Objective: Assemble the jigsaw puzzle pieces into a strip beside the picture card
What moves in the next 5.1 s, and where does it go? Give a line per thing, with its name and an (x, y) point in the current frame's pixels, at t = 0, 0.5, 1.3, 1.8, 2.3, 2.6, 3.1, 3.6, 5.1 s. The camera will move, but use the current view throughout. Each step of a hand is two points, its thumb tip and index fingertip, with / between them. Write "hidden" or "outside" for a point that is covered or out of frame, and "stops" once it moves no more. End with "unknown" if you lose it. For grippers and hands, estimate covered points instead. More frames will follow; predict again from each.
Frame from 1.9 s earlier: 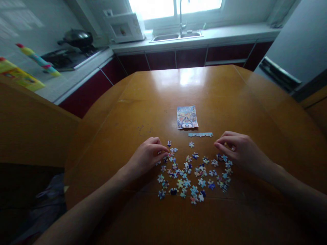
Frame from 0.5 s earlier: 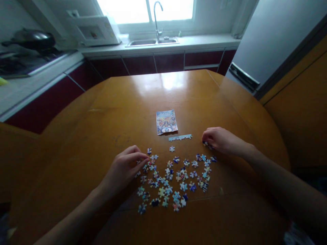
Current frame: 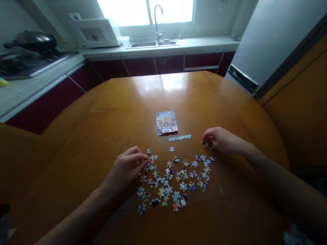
left hand: (149, 160)/(149, 163) (148, 159)/(148, 161) (147, 157)/(146, 158) (146, 156)/(146, 157) (147, 157)/(147, 159) (149, 160)/(151, 159) (145, 156)/(147, 157) (145, 156)/(146, 158) (140, 154)/(142, 155)
right hand: (210, 141)/(205, 145) (213, 142)/(206, 147) (213, 142)/(212, 145) (214, 152)/(216, 152) (212, 144)/(219, 151) (206, 139)/(201, 139) (196, 144)/(193, 146) (196, 150)/(193, 152) (201, 135)/(197, 133)

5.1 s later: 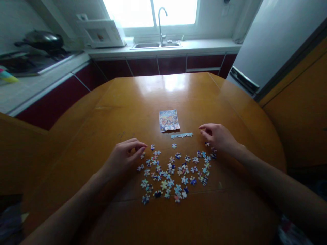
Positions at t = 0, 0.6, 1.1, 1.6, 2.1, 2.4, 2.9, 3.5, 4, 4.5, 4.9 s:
left hand: (145, 148)/(146, 149) (140, 151)/(141, 149) (141, 155)/(142, 157) (138, 152)/(140, 155) (145, 152)/(147, 152) (151, 151)/(152, 146) (152, 150)/(152, 148) (150, 148)/(151, 146) (147, 148)/(149, 148) (144, 177)/(146, 180) (139, 185)/(140, 186)
right hand: (202, 132)/(199, 131) (209, 126)/(209, 129) (207, 135)/(208, 138) (206, 134)/(208, 137) (205, 133)/(209, 137) (205, 133)/(209, 136) (205, 133)/(208, 136) (205, 134)/(209, 137) (206, 133)/(209, 136) (196, 147)/(198, 149) (188, 187)/(184, 192)

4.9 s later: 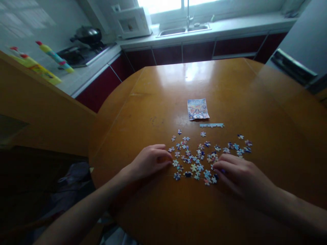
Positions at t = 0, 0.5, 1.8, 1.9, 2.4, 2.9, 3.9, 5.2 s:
left hand: (170, 161)/(171, 163) (171, 162)/(173, 163) (176, 139)/(177, 139) (176, 141)/(177, 141) (176, 140)/(177, 141) (182, 144)/(184, 144) (193, 161)/(203, 151) (194, 162)/(201, 154)
right hand: (219, 171)/(215, 175) (211, 192)/(200, 182) (203, 164)/(202, 166) (204, 162)/(203, 166) (231, 131)/(226, 135) (253, 115)/(245, 121) (247, 122)/(242, 123) (233, 143)/(229, 145)

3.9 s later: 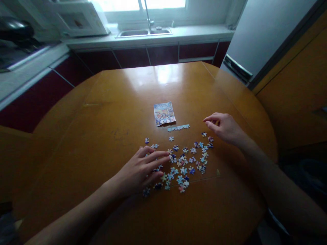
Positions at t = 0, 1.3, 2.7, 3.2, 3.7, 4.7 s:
left hand: (162, 173)/(171, 159) (160, 175)/(169, 163) (153, 167)/(163, 157) (148, 158)/(157, 151) stops
right hand: (206, 122)/(203, 123) (198, 143)/(196, 146) (209, 132)/(208, 133) (215, 139)/(212, 139) (215, 139)/(212, 139) (207, 156)/(206, 159)

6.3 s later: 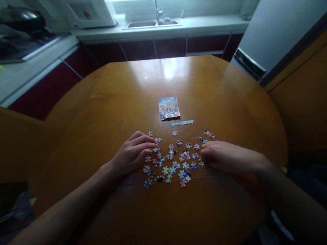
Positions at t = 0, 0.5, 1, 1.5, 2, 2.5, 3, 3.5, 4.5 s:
pale multicolored puzzle piece: hidden hidden hidden hidden hidden hidden hidden (209, 153) (190, 139)
left hand: (150, 151)/(159, 147) (148, 151)/(158, 146) (141, 146)/(150, 142) (137, 139)/(142, 137) (139, 141)/(143, 140) (139, 140)/(143, 139) (140, 140)/(143, 139) (142, 138)/(143, 136) (149, 136)/(148, 137)
right hand: (214, 163)/(212, 166) (214, 164)/(210, 166) (213, 163)/(212, 167) (212, 164)/(211, 167) (210, 165)/(207, 169) (208, 166)/(206, 169) (207, 164)/(206, 170) (202, 157)/(203, 162) (191, 142)/(188, 143)

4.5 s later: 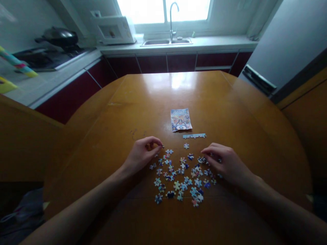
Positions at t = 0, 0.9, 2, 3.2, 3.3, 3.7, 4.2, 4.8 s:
purple and white puzzle piece: (162, 146) (194, 146) hidden hidden hidden hidden hidden hidden
pale multicolored puzzle piece: (203, 153) (197, 145) (204, 162) hidden hidden hidden hidden hidden
left hand: (162, 147)/(161, 147) (197, 150)/(192, 147) (196, 166)/(201, 163) (162, 140)/(165, 142) (161, 139)/(164, 141) (159, 139)/(162, 141) (156, 137)/(158, 138) (155, 150)/(156, 151)
right hand: (205, 157)/(201, 158) (198, 146)/(198, 146) (208, 162)/(206, 165) (207, 156)/(207, 159) (208, 160)/(209, 162) (205, 157)/(205, 159) (205, 162)/(205, 163) (213, 144)/(214, 147)

